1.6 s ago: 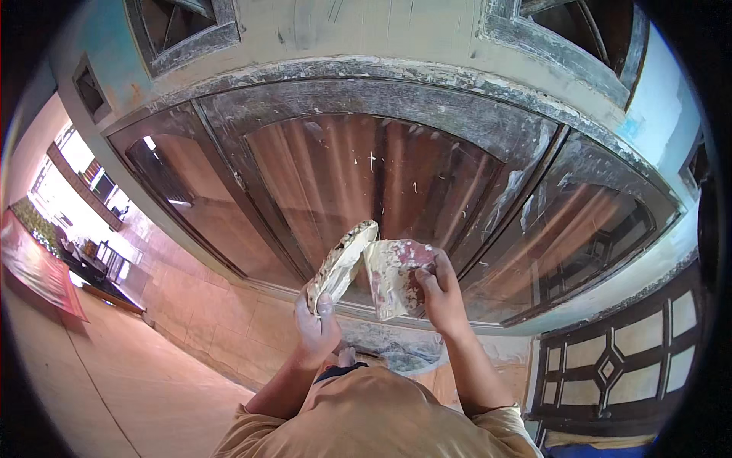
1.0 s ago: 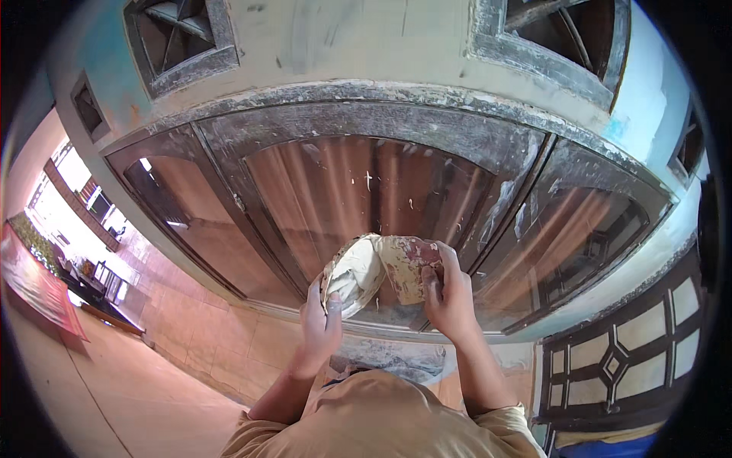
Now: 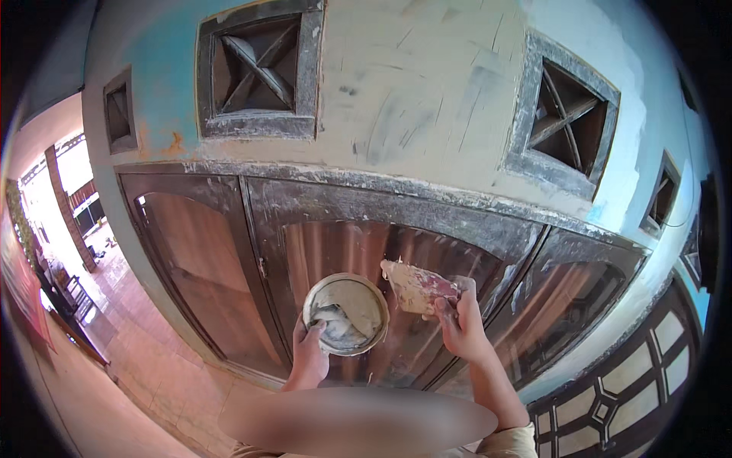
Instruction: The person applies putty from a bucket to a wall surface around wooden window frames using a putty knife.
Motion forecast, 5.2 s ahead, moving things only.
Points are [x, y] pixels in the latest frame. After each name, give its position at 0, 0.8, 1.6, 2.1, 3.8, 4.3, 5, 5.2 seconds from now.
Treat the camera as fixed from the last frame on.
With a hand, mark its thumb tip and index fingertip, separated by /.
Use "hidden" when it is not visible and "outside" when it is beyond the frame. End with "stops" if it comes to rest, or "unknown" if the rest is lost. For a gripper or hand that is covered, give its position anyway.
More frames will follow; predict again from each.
small round putty bucket: [345, 314] [304, 311] [309, 316] [315, 319] [296, 304] [312, 311] [310, 310] [314, 319]
red putty scraper: [419, 289] outside [365, 106] [360, 150] [359, 308] [361, 303] [357, 314] [351, 314]
left hand: [324, 324]/[319, 304] [285, 323]/[281, 305] [289, 322]/[288, 306] [296, 326]/[296, 308] [276, 316]/[264, 298] [294, 322]/[284, 306] [292, 321]/[282, 306] [301, 325]/[296, 309]
right hand: [440, 298]/[444, 284] [472, 14]/outside [383, 116]/[359, 98] [380, 163]/[357, 144] [379, 303]/[378, 298] [381, 301]/[378, 295] [372, 308]/[371, 300] [367, 307]/[366, 300]

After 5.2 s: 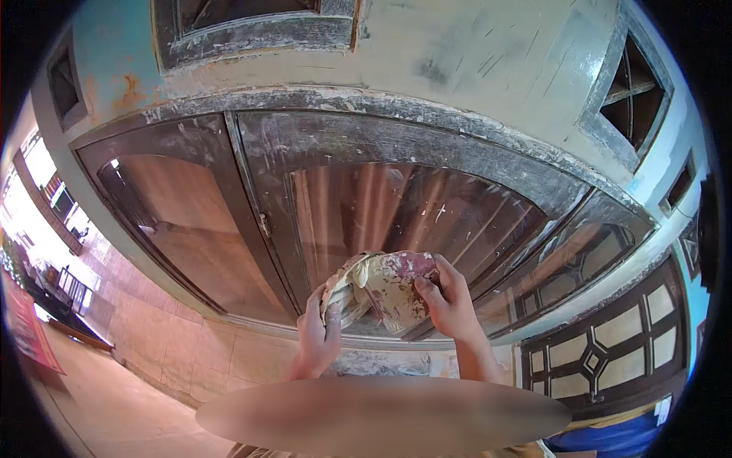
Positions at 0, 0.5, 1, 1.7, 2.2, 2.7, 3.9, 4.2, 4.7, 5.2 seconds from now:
small round putty bucket: [347, 293] [343, 291] [333, 288] [321, 283] [320, 288] [323, 290] [334, 295] [332, 300] [324, 305] [334, 303]
red putty scraper: [398, 287] [380, 289] [412, 276] [499, 152] [435, 139] [411, 160] [518, 63] [449, 93] [402, 142] [446, 157]
left hand: [332, 304]/[322, 282] [317, 302]/[309, 279] [307, 301]/[296, 277] [299, 302]/[285, 281] [298, 307]/[284, 284] [300, 306]/[288, 285] [309, 311]/[296, 288] [308, 316]/[295, 293] [301, 321]/[287, 297] [310, 317]/[297, 293]
right hand: [418, 279]/[414, 268] [412, 296]/[404, 282] [433, 271]/[427, 260] [521, 179]/[524, 149] [443, 171]/[424, 151] [422, 188]/[402, 167] [509, 108]/[492, 72] [482, 124]/[453, 92] [440, 161]/[418, 129] [480, 176]/[460, 149]

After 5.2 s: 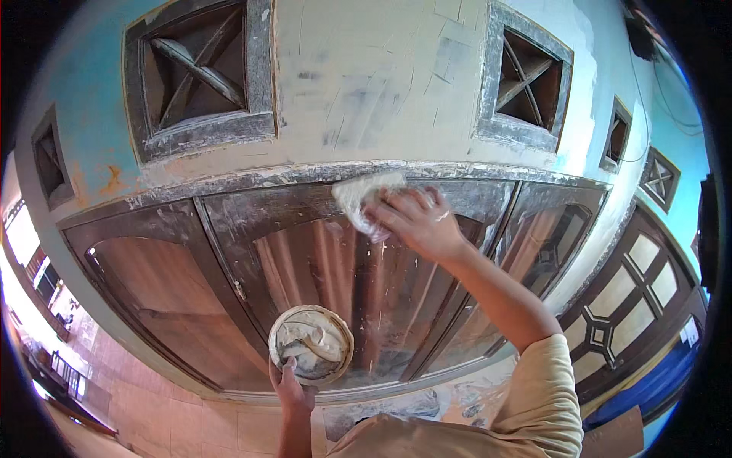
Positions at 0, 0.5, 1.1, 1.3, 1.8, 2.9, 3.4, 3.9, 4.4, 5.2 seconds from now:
small round putty bucket: [311, 346] [314, 348] [342, 329] [353, 327] [360, 324] [378, 323] [393, 320] [403, 323] [398, 324] [404, 326]
red putty scraper: [368, 202] [386, 236] [410, 278] [421, 282] [429, 298] [430, 314] [442, 310] [449, 314] [521, 231] [536, 182]
left hand: [293, 361]/[278, 343] [298, 362]/[286, 342] [319, 343]/[308, 322] [330, 340]/[318, 318] [340, 337]/[327, 316] [374, 352]/[347, 338] [390, 337]/[368, 320] [390, 334]/[380, 314] [384, 336]/[366, 316] [391, 337]/[371, 317]
right hand: [401, 208]/[376, 192] [414, 250]/[391, 234] [423, 293]/[422, 272] [434, 299]/[433, 280] [445, 314]/[440, 299] [451, 311]/[440, 294] [459, 313]/[454, 298] [468, 313]/[461, 303] [528, 243]/[531, 231] [531, 202]/[538, 181]

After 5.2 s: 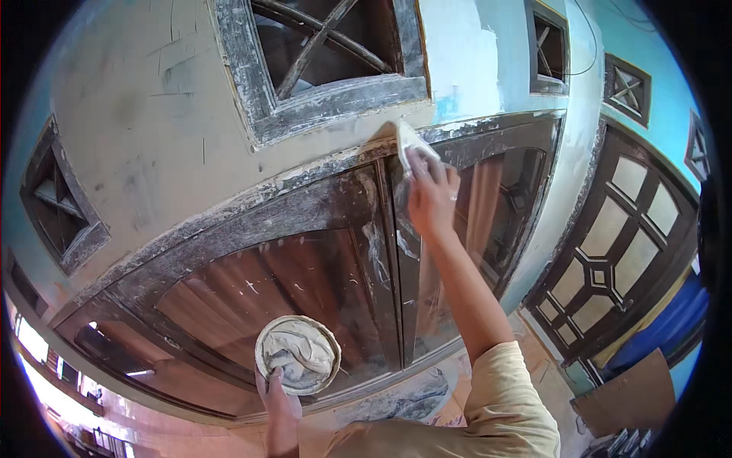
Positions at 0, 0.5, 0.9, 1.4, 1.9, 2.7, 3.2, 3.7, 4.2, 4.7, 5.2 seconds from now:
small round putty bucket: [297, 355] [294, 357] [289, 359] [289, 358] [288, 361] [297, 360] [289, 366] [285, 362] [296, 362] [291, 367] [290, 369]
red putty scraper: [414, 149] [395, 147] [385, 156] [401, 147] [434, 132] [347, 171] [307, 189] [321, 166] [392, 141] [360, 158] [433, 129]
left hand: [279, 370]/[262, 351] [276, 373]/[258, 354] [272, 374]/[256, 355] [271, 374]/[256, 354] [270, 377]/[254, 358] [279, 374]/[264, 353] [270, 381]/[257, 362] [269, 378]/[256, 359] [278, 378]/[263, 359] [274, 382]/[259, 362] [273, 384]/[257, 366]
right hand: [418, 177]/[413, 149] [410, 173]/[402, 143] [405, 177]/[393, 149] [417, 169]/[412, 141] [431, 160]/[430, 131] [366, 197]/[347, 170] [331, 212]/[311, 184] [325, 200]/[308, 173] [404, 146]/[405, 149] [388, 153]/[394, 156] [426, 158]/[423, 135]

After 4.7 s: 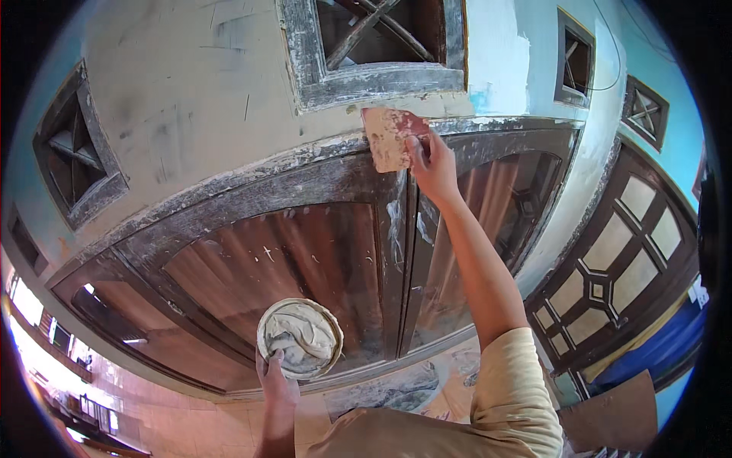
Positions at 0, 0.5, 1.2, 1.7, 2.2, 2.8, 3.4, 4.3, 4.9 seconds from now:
small round putty bucket: [300, 339] [298, 341] [305, 340] [305, 337] [297, 328] [307, 340] [320, 349] [296, 339] [280, 342]
red putty scraper: [393, 137] [466, 119] [328, 213] [379, 281] [369, 336] [352, 337] [364, 331] [383, 335] [450, 187]
left hand: [281, 353]/[267, 332] [279, 355]/[265, 336] [285, 357]/[271, 336] [284, 353]/[269, 331] [279, 348]/[260, 326] [295, 358]/[282, 340] [303, 359]/[292, 338] [279, 357]/[264, 337] [264, 359]/[252, 339]
right hand: [421, 136]/[425, 140] [457, 145]/[457, 124] [361, 226]/[351, 207] [398, 291]/[392, 271] [386, 324]/[378, 312] [365, 329]/[356, 313] [380, 319]/[375, 311] [398, 318]/[392, 312] [464, 198]/[465, 182]

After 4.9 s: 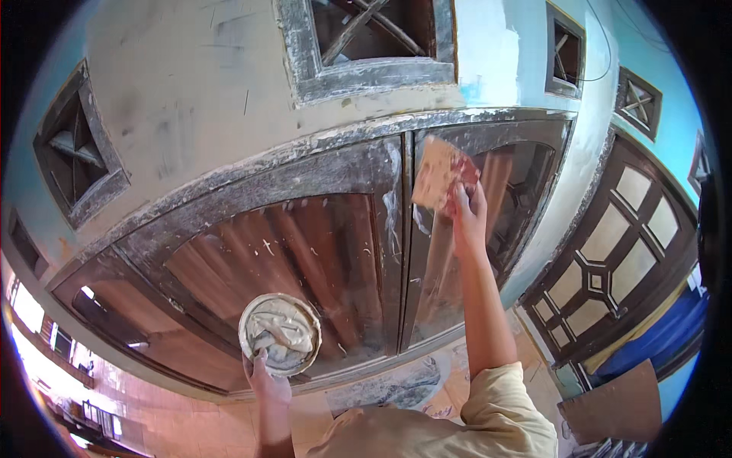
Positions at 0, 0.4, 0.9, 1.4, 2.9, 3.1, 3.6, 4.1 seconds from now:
small round putty bucket: [280, 334] [277, 332] [291, 321] [296, 322] [282, 314] [285, 317] [279, 329] [276, 337]
red putty scraper: [444, 176] [439, 117] [418, 125] [399, 131] [358, 128] [429, 114] [393, 115] [334, 138]
left hand: [264, 351]/[253, 333] [261, 350]/[246, 332] [276, 339]/[262, 321] [280, 338]/[267, 320] [262, 328]/[252, 309] [266, 330]/[256, 310] [260, 344]/[250, 326] [258, 352]/[247, 334]
right hand: [457, 186]/[459, 171] [428, 145]/[431, 118] [417, 155]/[414, 124] [413, 158]/[405, 129] [371, 161]/[359, 132] [417, 147]/[414, 119] [387, 154]/[378, 123] [358, 145]/[361, 136]

